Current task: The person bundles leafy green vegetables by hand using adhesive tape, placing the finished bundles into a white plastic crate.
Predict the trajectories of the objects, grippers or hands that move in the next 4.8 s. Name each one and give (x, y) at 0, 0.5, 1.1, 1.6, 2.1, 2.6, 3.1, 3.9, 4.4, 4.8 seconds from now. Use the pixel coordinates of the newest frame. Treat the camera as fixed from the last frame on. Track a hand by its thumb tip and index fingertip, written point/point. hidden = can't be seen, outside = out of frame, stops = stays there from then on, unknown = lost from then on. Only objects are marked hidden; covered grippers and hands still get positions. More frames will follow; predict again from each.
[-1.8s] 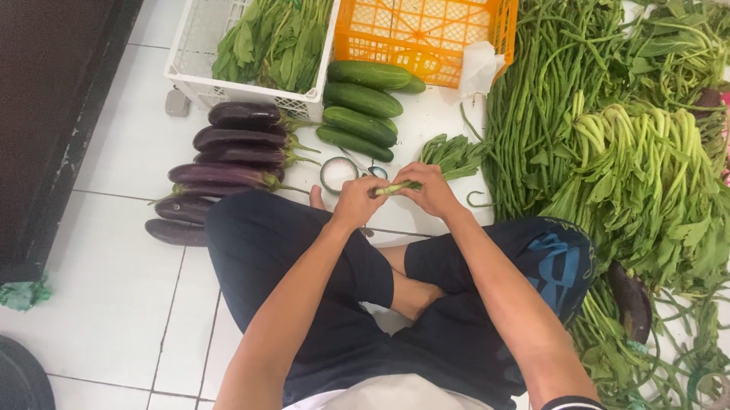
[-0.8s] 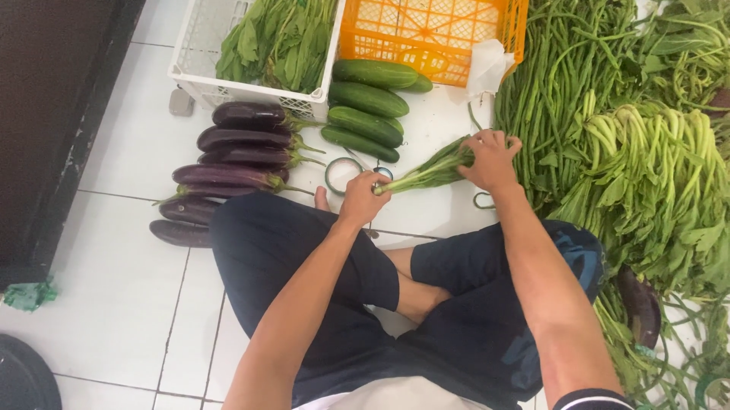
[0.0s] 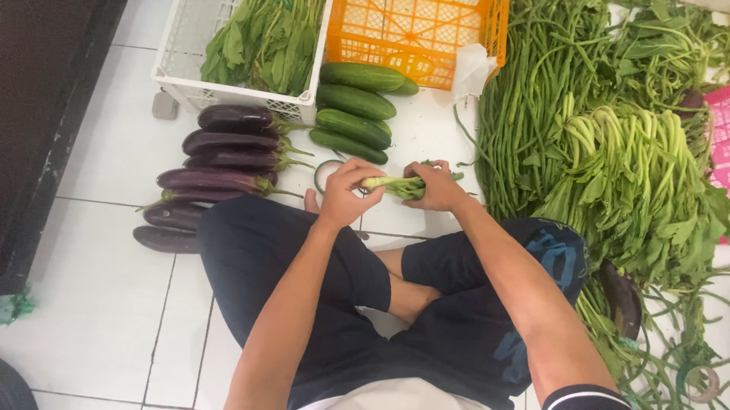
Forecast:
small bunch of leafy greens: (411, 187) (437, 174) (431, 193) (429, 197) (426, 198) (429, 194) (428, 193) (449, 188) stops
roll of green adhesive tape: (332, 177) (332, 177) (332, 177) (332, 177) (332, 177) (332, 177) (332, 177) (331, 180) (348, 174) (402, 176)
left hand: (384, 187)/(384, 174) (380, 186)/(379, 173) (370, 204)/(373, 195) (369, 205)/(372, 194) (369, 204)/(372, 196) (364, 204)/(367, 196) (361, 205)/(364, 198) (348, 197)/(348, 195) (356, 189)/(351, 191) (400, 198)/(384, 199)
right hand: (404, 208)/(404, 177) (456, 183)/(452, 161) (441, 199)/(434, 178) (431, 208)/(426, 176) (425, 207)/(420, 181) (455, 196)/(442, 173) (460, 193)/(448, 173) (421, 183)/(439, 142) (429, 178)/(444, 148) (406, 175)/(407, 154)

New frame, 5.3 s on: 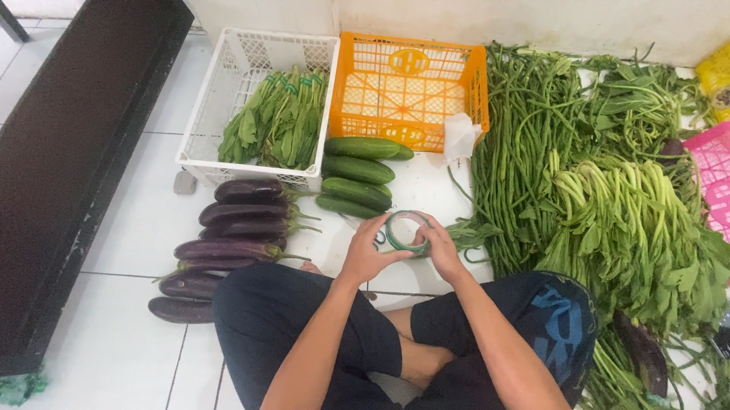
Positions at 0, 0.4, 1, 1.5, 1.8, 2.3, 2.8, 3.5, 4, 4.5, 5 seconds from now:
roll of green adhesive tape: (407, 231) (406, 242) (391, 234) (403, 238) (401, 240) (393, 234) (397, 271) (397, 267) (399, 266) (406, 268) (409, 262)
left hand: (412, 257)/(389, 215) (413, 265)/(399, 224) (407, 256)/(379, 217) (397, 254)/(387, 221) (400, 255)/(389, 226) (406, 252)/(377, 219) (393, 256)/(389, 243) (390, 252)/(384, 243) (389, 246)/(385, 243) (397, 253)/(393, 247) (426, 289)/(409, 236)
right hand: (424, 227)/(413, 215) (416, 227)/(400, 220) (398, 251)/(401, 215) (410, 251)/(408, 220) (409, 247)/(407, 221) (410, 240)/(407, 218) (401, 251)/(390, 242) (403, 248)/(399, 240) (399, 250)/(398, 241) (406, 248)/(409, 240) (410, 241)/(415, 236)

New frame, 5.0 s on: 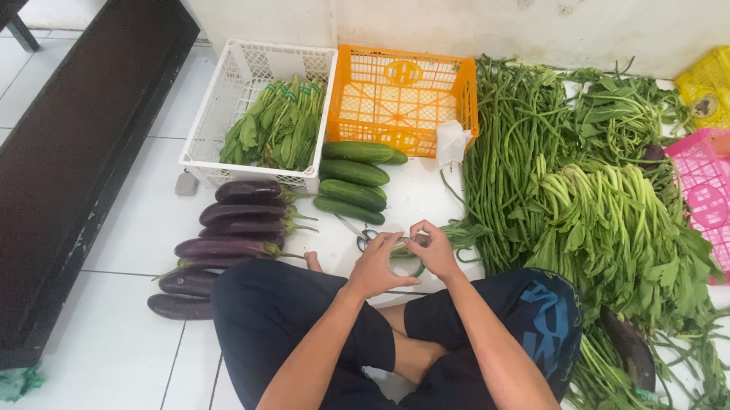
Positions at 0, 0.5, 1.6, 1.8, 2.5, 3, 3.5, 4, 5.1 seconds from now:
roll of green adhesive tape: (404, 259) (404, 258) (403, 258) (403, 258) (401, 257) (401, 256) (401, 259) (391, 259) (379, 257)
left hand: (420, 283)/(403, 234) (419, 280)/(405, 233) (416, 281)/(405, 235) (416, 281)/(403, 236) (414, 277)/(400, 233) (414, 277)/(400, 232) (413, 282)/(402, 236) (397, 284)/(394, 236) (383, 280)/(380, 236)
right hand: (405, 240)/(410, 235) (407, 240)/(415, 238) (407, 239)/(414, 239) (403, 238)/(406, 234) (402, 239)/(405, 234) (402, 239)/(409, 237) (406, 242)/(408, 237) (397, 244)/(405, 240) (396, 247)/(388, 239)

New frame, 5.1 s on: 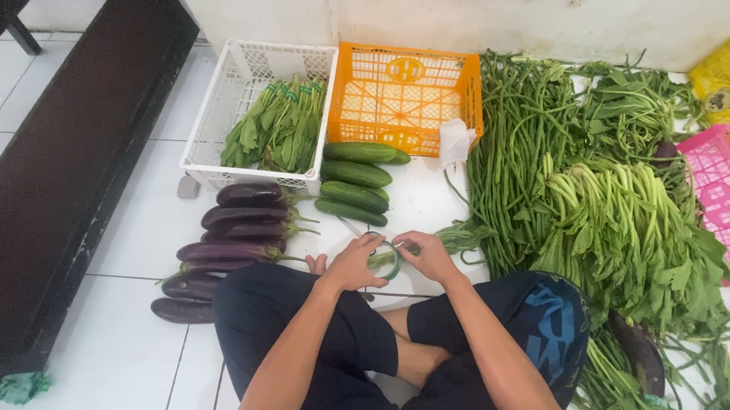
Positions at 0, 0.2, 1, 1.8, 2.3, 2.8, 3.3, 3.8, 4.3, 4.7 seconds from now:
left hand: (385, 284)/(383, 239) (387, 289)/(385, 242) (387, 299)/(385, 251) (388, 295)/(383, 248) (388, 295)/(384, 248) (386, 300)/(386, 253) (384, 299)/(387, 253) (384, 299)/(385, 251) (384, 292)/(384, 244) (384, 292)/(385, 243)

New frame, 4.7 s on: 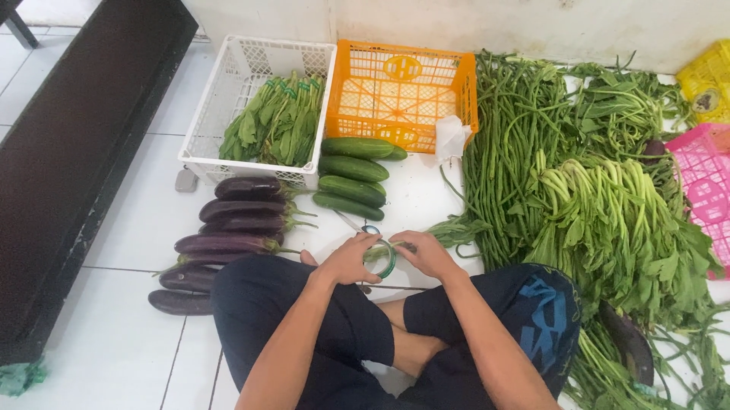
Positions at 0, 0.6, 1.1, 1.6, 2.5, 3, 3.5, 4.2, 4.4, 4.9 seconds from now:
right hand: (397, 247)/(386, 241) (397, 249)/(387, 238) (395, 253)/(387, 242) (394, 252)/(386, 242) (399, 251)/(387, 240) (396, 239)/(391, 227) (393, 247)/(391, 229) (393, 247)/(392, 231) stops

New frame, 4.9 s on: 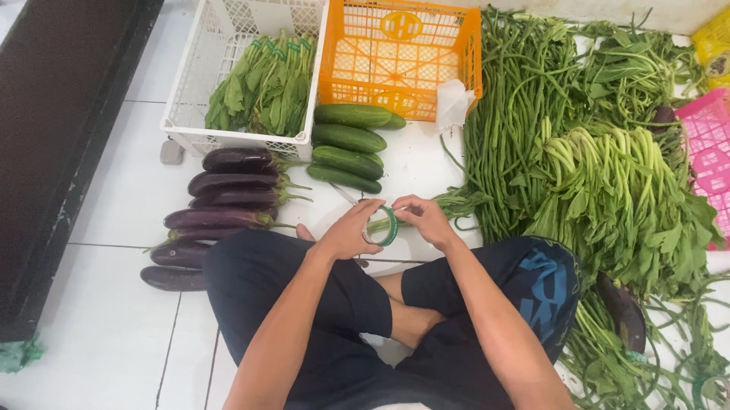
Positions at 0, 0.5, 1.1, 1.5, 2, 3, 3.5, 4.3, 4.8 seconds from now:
roll of green adhesive tape: (381, 225) (383, 227) (375, 221) (371, 217) (374, 216) (365, 229) stops
left hand: (382, 251)/(384, 202) (387, 252)/(384, 203) (387, 240)/(373, 205) (386, 235)/(369, 199) (385, 237)/(374, 199) (377, 232)/(379, 214) stops
right hand: (394, 214)/(391, 208) (396, 210)/(395, 210) (406, 200)/(405, 204) (411, 198)/(409, 200) stops

